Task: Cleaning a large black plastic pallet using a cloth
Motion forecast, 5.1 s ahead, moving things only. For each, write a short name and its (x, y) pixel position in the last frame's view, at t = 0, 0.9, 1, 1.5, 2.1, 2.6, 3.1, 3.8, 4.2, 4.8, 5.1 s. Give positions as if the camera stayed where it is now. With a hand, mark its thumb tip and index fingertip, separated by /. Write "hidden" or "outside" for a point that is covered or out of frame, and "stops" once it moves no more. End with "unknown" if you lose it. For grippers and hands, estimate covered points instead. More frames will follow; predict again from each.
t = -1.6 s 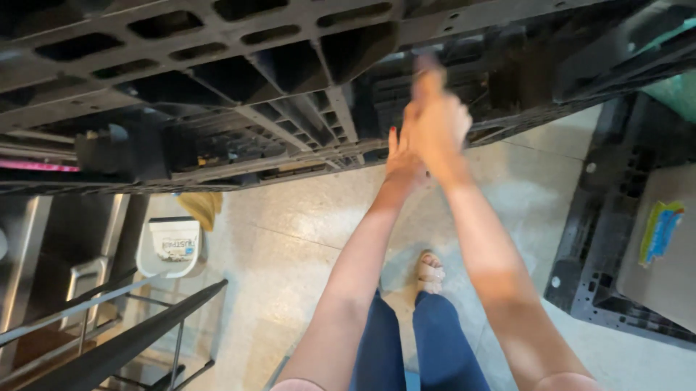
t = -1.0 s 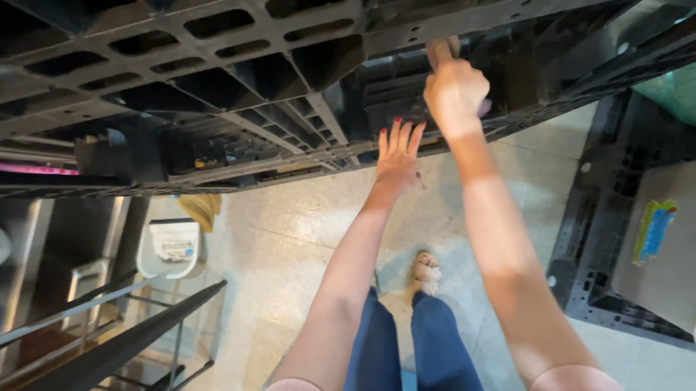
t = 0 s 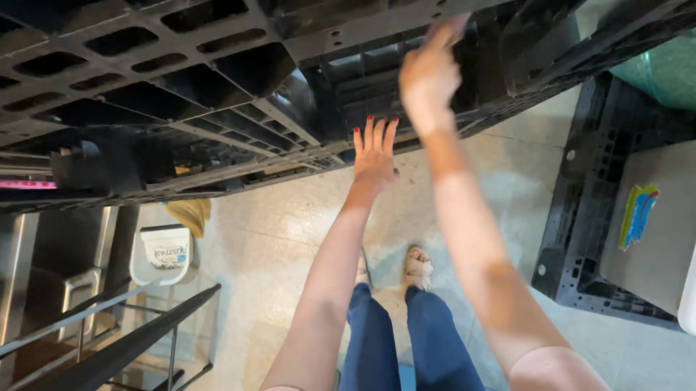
pink cleaning cloth: (448, 33) (366, 90) (336, 76) (330, 92) (304, 236) (79, 156) (131, 227) outside outside outside outside
left hand: (397, 177)/(394, 122) (379, 182)/(376, 137) (373, 187)/(373, 145) (388, 187)/(380, 138) (303, 226)/(297, 212) (122, 225)/(86, 223) (60, 262)/(49, 251) outside outside outside outside
right hand: (416, 61)/(450, 35) (368, 118)/(365, 88) (342, 103)/(330, 74) (328, 98)/(336, 105) (306, 206)/(302, 205) (91, 182)/(70, 152) (140, 236)/(124, 211) outside outside outside outside

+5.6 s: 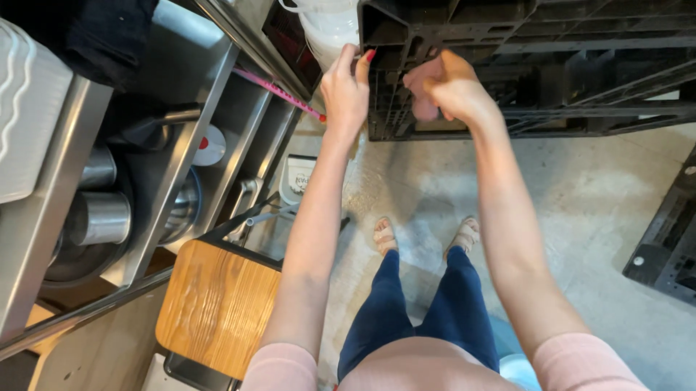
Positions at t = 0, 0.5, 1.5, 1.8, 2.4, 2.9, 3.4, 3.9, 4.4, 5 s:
pink cleaning cloth: (425, 86) (423, 87) (425, 126) (420, 136) (389, 68) (394, 77) (389, 89) (389, 89) (389, 89) (407, 124)
left hand: (365, 57)/(361, 59) (366, 60)/(363, 58) (417, 144)/(409, 113) (407, 134)/(401, 132) (393, 81)/(402, 71) (396, 69)/(400, 83) (411, 78)/(411, 80) (426, 63)/(401, 73) (390, 105)/(376, 57) (369, 138)/(395, 80)
right hand: (429, 89)/(421, 80) (435, 85)/(412, 81) (441, 111)/(435, 117) (425, 122)/(421, 123) outside/(631, 7) outside outside outside outside (433, 149)/(427, 143)

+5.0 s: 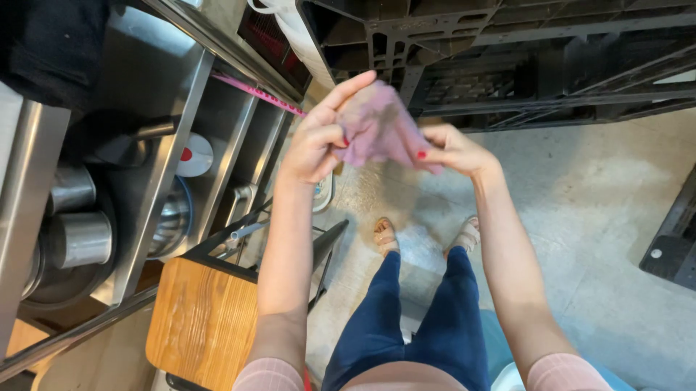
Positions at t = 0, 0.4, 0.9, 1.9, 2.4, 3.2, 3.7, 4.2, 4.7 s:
pink cleaning cloth: (383, 130) (423, 131) (419, 65) (444, 59) (447, 71) (443, 60) (433, 66) (460, 64) (474, 64)
left hand: (340, 149)/(363, 85) (378, 154)/(386, 98) (337, 56)/(322, 32) (336, 59)/(324, 30) (337, 61)/(323, 24) (340, 59)/(325, 27) (337, 61)/(328, 37) (336, 57)/(308, 36) (329, 62)/(289, 48)
right hand: (415, 156)/(409, 148) (458, 139)/(466, 102) (417, 94)/(406, 74) (425, 83)/(444, 56) (459, 71)/(474, 39) (419, 74)/(419, 60) (432, 79)/(436, 52) (449, 67)/(456, 65) (461, 57)/(487, 40)

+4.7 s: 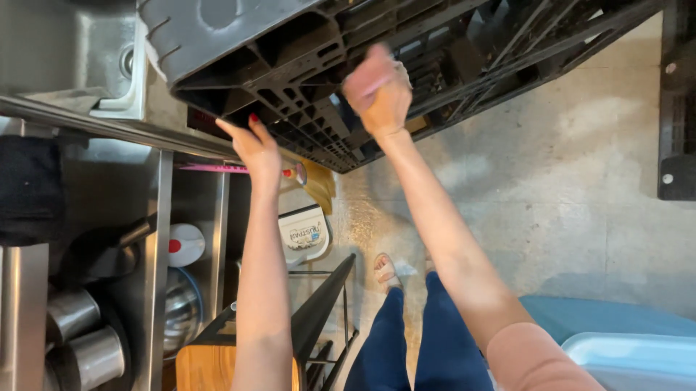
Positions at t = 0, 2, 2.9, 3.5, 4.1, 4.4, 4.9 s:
pink cleaning cloth: (370, 76) outside outside outside outside outside outside
left hand: (251, 120)/(215, 121) outside outside outside outside outside outside
right hand: (356, 75)/(371, 54) outside outside outside outside outside outside

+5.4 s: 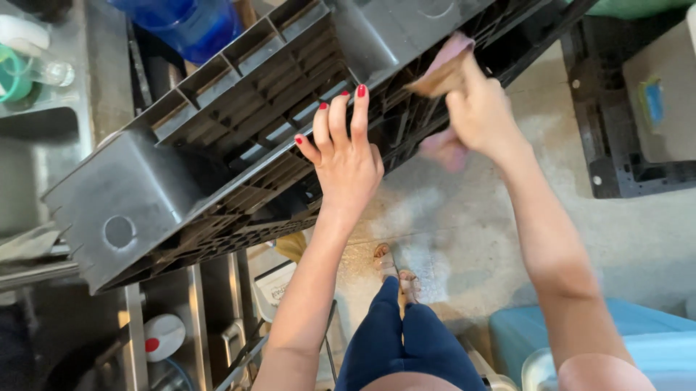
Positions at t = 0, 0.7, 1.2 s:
pink cleaning cloth: (444, 87) (498, 93) (541, 112)
left hand: (355, 141)/(359, 91) (363, 145)/(361, 88) (494, 170)/(496, 129)
right hand: (455, 87)/(450, 56) (510, 109)/(511, 79) (566, 101)/(536, 104)

